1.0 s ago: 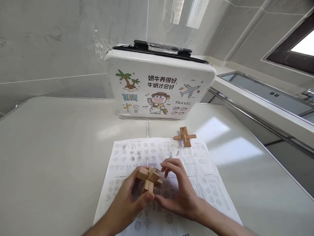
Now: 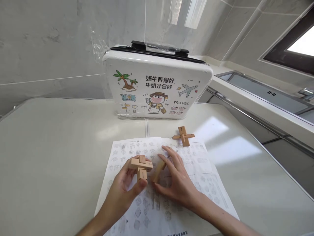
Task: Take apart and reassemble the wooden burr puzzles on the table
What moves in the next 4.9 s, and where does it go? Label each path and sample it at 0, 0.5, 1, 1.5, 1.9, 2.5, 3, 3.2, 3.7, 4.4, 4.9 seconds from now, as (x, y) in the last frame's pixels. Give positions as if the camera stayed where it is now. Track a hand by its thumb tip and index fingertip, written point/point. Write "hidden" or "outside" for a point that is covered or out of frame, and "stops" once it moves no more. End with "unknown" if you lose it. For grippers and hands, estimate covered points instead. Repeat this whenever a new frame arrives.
light notched wooden bar: (142, 173) (150, 183) (146, 174) (143, 173) (147, 174) (148, 184) (148, 184) (148, 186) (142, 186) (113, 156) (111, 155)
light notched wooden bar: (158, 170) (157, 170) (157, 170) (156, 170) (156, 170) (155, 183) (155, 183) (154, 185) (148, 182) (117, 151) (116, 151)
light notched wooden bar: (141, 164) (148, 170) (158, 172) (168, 173) (165, 173) (161, 182) (161, 183) (161, 184) (154, 179) (122, 147) (121, 147)
left hand: (146, 177)/(145, 159) (156, 193)/(151, 162) (154, 184)/(148, 159) (146, 182)/(147, 161) (152, 186)/(151, 160) (156, 194)/(158, 166) (156, 194)/(159, 166) (157, 197)/(159, 168) (152, 187)/(155, 164) (125, 154)/(119, 139) (139, 174)/(146, 165)
right hand: (156, 180)/(157, 156) (158, 181)/(155, 163) (166, 175)/(162, 173) (171, 161)/(172, 171) (163, 163)/(162, 162) (159, 171)/(156, 169) (159, 170)/(158, 167) (159, 172)/(157, 168) (160, 174)/(156, 165) (160, 174)/(156, 168) (160, 171)/(156, 171)

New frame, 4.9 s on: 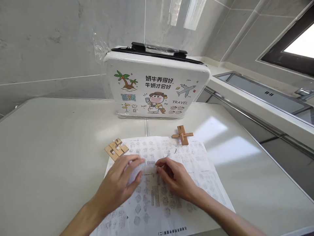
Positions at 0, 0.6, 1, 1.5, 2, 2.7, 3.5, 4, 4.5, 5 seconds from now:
brown C-notched wooden slat marked 1: (183, 135) (181, 133) (180, 133) (157, 158) (148, 166) (144, 165) (147, 165) (147, 179) stops
brown C-notched wooden slat marked 2: (182, 136) (181, 136) (180, 137) (160, 164) (154, 172) (152, 172) (156, 174) (157, 184) (154, 178) (154, 179)
brown wooden slat with closed slot: (184, 135) (183, 134) (182, 135) (158, 160) (152, 170) (151, 168) (151, 170) (150, 190) (150, 184) (151, 186)
left hand: (139, 171)/(146, 162) (146, 183)/(150, 186) (145, 183)/(149, 187) (143, 174)/(143, 162) (144, 177)/(142, 183) (144, 177)/(142, 188) (144, 178)/(145, 179) (157, 224)/(155, 164) (157, 201)/(148, 162) (159, 204)/(149, 164)
right hand: (159, 168)/(156, 168) (182, 137)/(178, 145) (180, 140)/(181, 146) (160, 172)/(166, 182) (156, 177)/(162, 188) (157, 171)/(161, 184) (159, 172)/(159, 182) (158, 185)/(160, 195) (160, 179)/(158, 179) (161, 178)/(158, 181)

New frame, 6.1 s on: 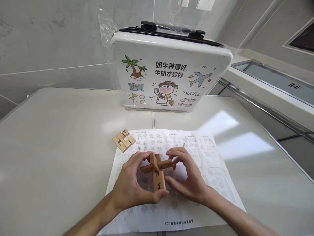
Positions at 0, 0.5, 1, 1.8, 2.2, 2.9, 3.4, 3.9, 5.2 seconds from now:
brown C-notched wooden slat marked 1: (155, 164) (161, 172) (170, 158) (169, 158) (169, 153) (169, 155) (169, 155) (169, 155) (172, 156)
brown C-notched wooden slat marked 2: (161, 165) (159, 176) (150, 155) (153, 158) (165, 168) (171, 178) (171, 184) (173, 188) (166, 160)
brown wooden slat with closed slot: (158, 176) (158, 187) (145, 161) (149, 160) (162, 181) (157, 170) (155, 170) (154, 170) (150, 163)
left hand: (167, 192)/(155, 157) (168, 209)/(163, 165) (145, 164)/(153, 151) (146, 162)/(162, 156) (167, 195)/(171, 165) (165, 171)/(171, 166) (164, 169)/(169, 173) (163, 171)/(167, 174) (151, 165)/(152, 155)
right hand: (166, 175)/(167, 156) (165, 187)/(162, 164) (166, 169)/(168, 140) (166, 175)/(168, 151) (165, 176)/(159, 167) (167, 171)/(162, 167) (167, 173)/(163, 175) (168, 172)/(164, 176) (173, 153)/(186, 163)

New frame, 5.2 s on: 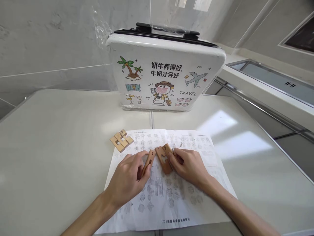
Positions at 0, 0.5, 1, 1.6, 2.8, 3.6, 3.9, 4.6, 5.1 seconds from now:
brown C-notched wooden slat marked 1: (170, 155) (167, 157) (154, 169) (140, 191) outside stops
brown C-notched wooden slat marked 2: (163, 160) (161, 162) (147, 173) (129, 191) (112, 194) stops
brown wooden slat with closed slot: (148, 163) (149, 167) hidden hidden (92, 217) stops
left hand: (148, 165)/(150, 155) (156, 175)/(153, 157) (159, 185)/(158, 153) (142, 190)/(140, 162) (87, 142)/(73, 150) (99, 149)/(92, 154) (100, 149)/(93, 155) (107, 141)/(105, 141) (135, 145)/(123, 131)
right hand: (170, 152)/(183, 163) (169, 152)/(174, 161) (163, 168)/(156, 168) (164, 164)/(160, 167) (180, 144)/(181, 153) (177, 147)/(187, 158) (176, 148)/(186, 158) stops

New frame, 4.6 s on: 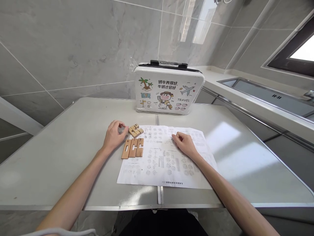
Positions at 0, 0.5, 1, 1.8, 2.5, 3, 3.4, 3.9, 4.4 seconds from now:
light notched wooden bar: (132, 132) (135, 132) (147, 135) (166, 150) (170, 145) (173, 148) (174, 149) (167, 139) (167, 138)
light notched wooden bar: (136, 130) (138, 131) (150, 133) (172, 152) stops
light notched wooden bar: (139, 128) (140, 130) (153, 131) (176, 151) (180, 141) (173, 148) (173, 145) (166, 135) (166, 134)
left hand: (127, 127)/(125, 128) (145, 133)/(137, 123) (157, 138)/(152, 124) (171, 162)/(169, 145) (175, 155)/(171, 137) (178, 159)/(175, 141) (179, 160)/(175, 142) (174, 146)/(166, 133) (173, 145)/(165, 132)
right hand: (173, 135)/(180, 143) (173, 135)/(179, 142) (173, 134)/(179, 141) (177, 151)/(181, 150) (185, 144)/(180, 143) (178, 150)/(180, 148) (178, 146)/(180, 146) (176, 148)/(177, 147) (172, 153)/(174, 153)

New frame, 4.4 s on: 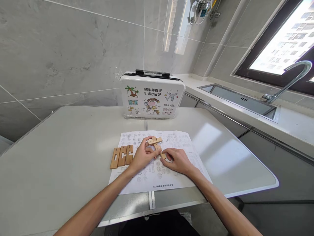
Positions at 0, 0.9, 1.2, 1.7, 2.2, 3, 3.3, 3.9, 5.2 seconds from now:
light notched wooden bar: (156, 144) (160, 149) (159, 149) (161, 153) (161, 154) (163, 154) (162, 154) (184, 137) (184, 133)
light notched wooden bar: (163, 155) (164, 146) (164, 147) (166, 149) (165, 150) (164, 153) (164, 153) (185, 134) (185, 131)
light notched wooden bar: (155, 140) (157, 146) (157, 146) (159, 148) (159, 150) (158, 153) (159, 154) (182, 136) (181, 133)
left hand: (162, 150)/(154, 138) (165, 157)/(159, 143) (165, 158)/(159, 144) (167, 162)/(162, 145) (167, 162)/(162, 144) (168, 164)/(165, 145) (166, 161)/(166, 144) (164, 161)/(164, 148) (128, 170)/(129, 145)
right hand: (162, 159)/(164, 158) (165, 153)/(165, 150) (165, 152)/(166, 151) (168, 147)/(169, 150) (169, 150)/(170, 148) (167, 150)/(165, 151) (166, 149)/(164, 153) (188, 133)/(187, 137) (162, 145)/(159, 145)

